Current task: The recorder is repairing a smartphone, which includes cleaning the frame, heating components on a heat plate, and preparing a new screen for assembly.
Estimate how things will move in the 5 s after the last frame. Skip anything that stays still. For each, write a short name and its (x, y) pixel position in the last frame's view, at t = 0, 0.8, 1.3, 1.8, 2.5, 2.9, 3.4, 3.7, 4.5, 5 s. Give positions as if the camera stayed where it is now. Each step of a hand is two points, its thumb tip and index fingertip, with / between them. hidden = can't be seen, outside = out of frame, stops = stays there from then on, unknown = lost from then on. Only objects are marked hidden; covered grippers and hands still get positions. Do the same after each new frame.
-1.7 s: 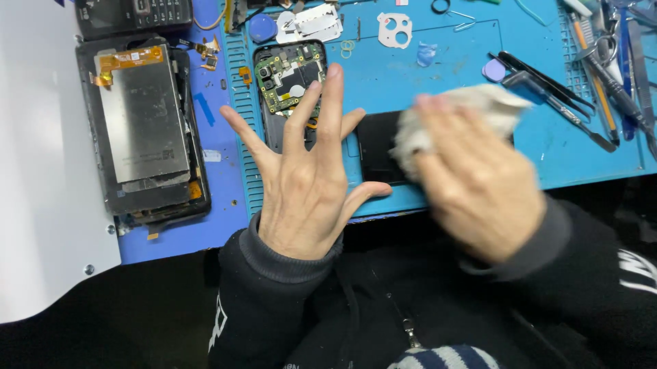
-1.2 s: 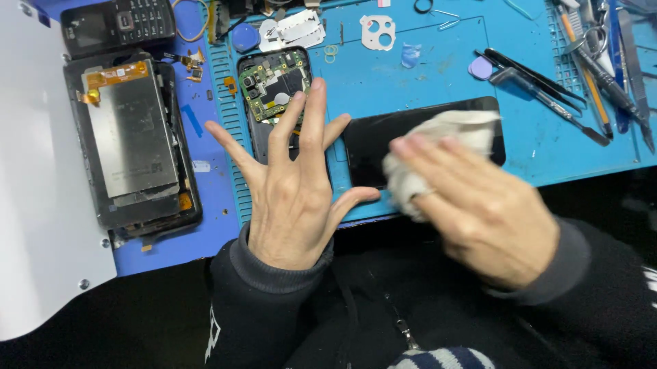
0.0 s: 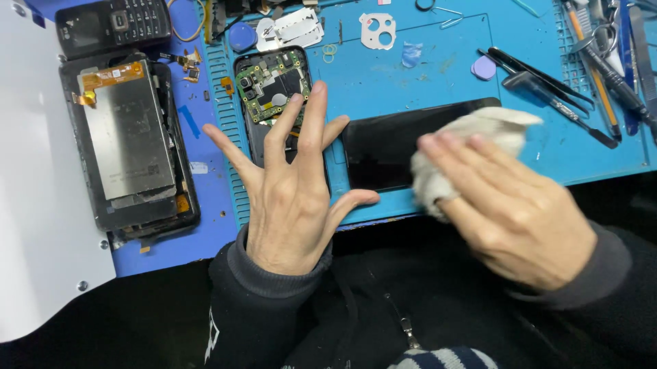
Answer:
white wiping cloth: (467, 149) (557, 101) (621, 68) (621, 68) (621, 68) (621, 68) (621, 68) hidden hidden hidden
phone screen and frame assembly with yellow-edged battery: (411, 141) (429, 141) (437, 159) (428, 169) (465, 148) (419, 166) (393, 153) (359, 108) outside outside
left hand: (379, 203)/(330, 110) (376, 201)/(335, 110) (364, 178)/(375, 141) (361, 191)/(385, 167) (447, 263)/(457, 187) (375, 199)/(417, 183) (331, 231)/(362, 182) (274, 226)/(302, 174) outside outside

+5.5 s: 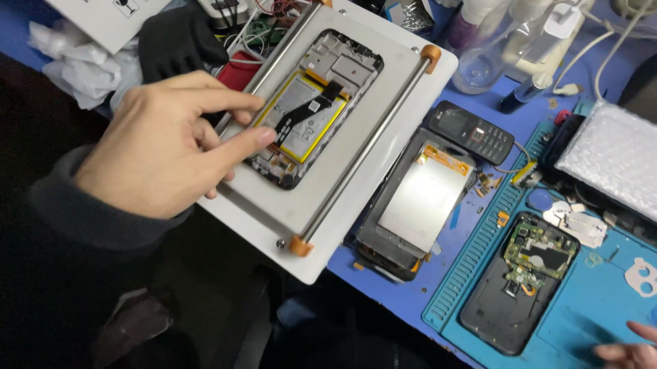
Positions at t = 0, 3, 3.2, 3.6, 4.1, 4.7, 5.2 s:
phone screen and frame assembly with yellow-edged battery: (311, 108) (320, 134) stops
left hand: (262, 140)/(253, 107) (339, 176)/(331, 120) (353, 167)/(350, 141) (361, 155)/(356, 135) (353, 180)/(354, 77) (349, 188)/(355, 73) (351, 193)/(350, 77)

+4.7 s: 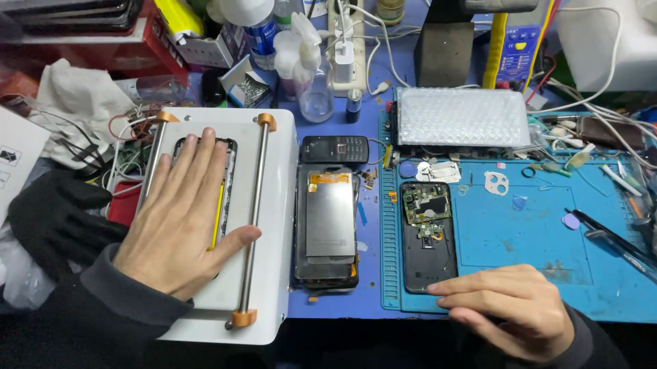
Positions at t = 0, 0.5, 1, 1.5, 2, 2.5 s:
right hand: (456, 310)/(450, 301) (522, 239)/(509, 261) (514, 233)/(504, 254) (513, 245)/(508, 239) (621, 365)/outside (568, 329)/outside

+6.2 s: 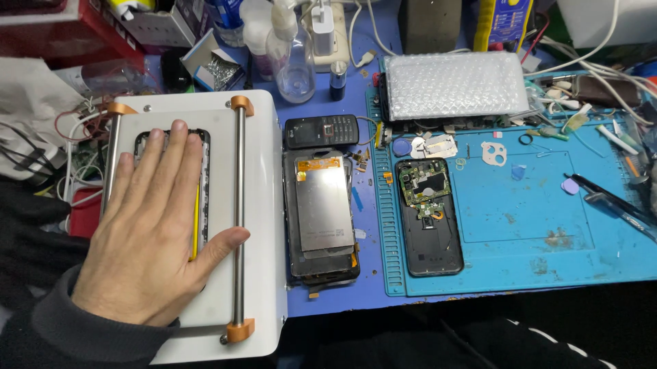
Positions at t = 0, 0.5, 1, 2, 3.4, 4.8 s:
bubble wrap pouch: (456, 86) (456, 86) (456, 86) (491, 50) (404, 164) (384, 158)
white foam sleeve with barcode: hidden hidden hidden (493, 50) (412, 160) (462, 118)
left hand: (246, 233)/(188, 138) (244, 233)/(189, 142) (248, 239)/(192, 143) (247, 238)/(190, 144) (347, 209)/(373, 111) (358, 193)/(332, 84)

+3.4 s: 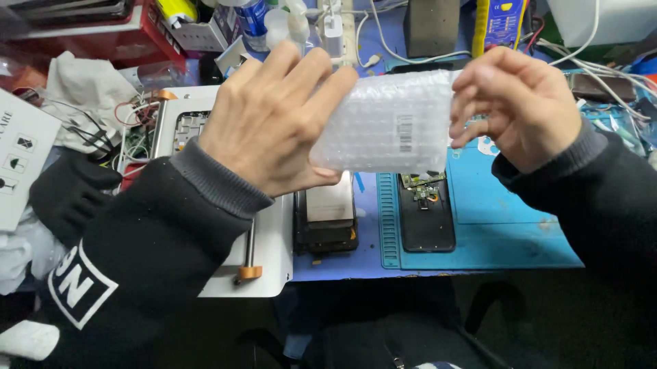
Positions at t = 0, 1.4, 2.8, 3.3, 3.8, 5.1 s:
bubble wrap pouch: (380, 123) (352, 105) (159, 152) (104, 143) (118, 159) (85, 197)
white foam sleeve with barcode: (390, 123) (439, 91) hidden hidden (460, 110) (417, 208)
left hand: (334, 166)/(347, 72) (341, 148)/(308, 44) (156, 172)/(96, 128) (86, 169)/(52, 133) (109, 186)/(97, 159) (375, 157)/(371, 94)
right hand: (491, 61)/(454, 84) (525, 67)/(508, 49) unknown

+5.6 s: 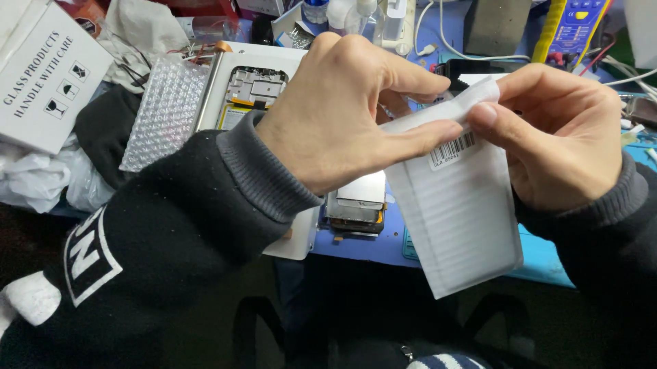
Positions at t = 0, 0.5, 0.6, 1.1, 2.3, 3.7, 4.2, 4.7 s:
white foam sleeve with barcode: (455, 190) (443, 190) (443, 193) (438, 198) (444, 166) (459, 179) (539, 193) (607, 205)
black-bordered front glass panel: hidden hidden hidden hidden hidden (462, 185) (453, 73) (515, 86)
left hand: (450, 131)/(441, 81) (443, 120)/(429, 75) (441, 124)/(425, 84) (435, 126)/(419, 101) (424, 129)/(404, 116) (397, 149)/(398, 147) (386, 34)/(387, 45) (450, 43)/(447, 54)
right hand: (483, 110)/(484, 105) (472, 112)/(471, 108) (467, 115)/(466, 109) (458, 122)/(468, 79) (478, 129)/(521, 89) (525, 177)/(518, 161) unknown

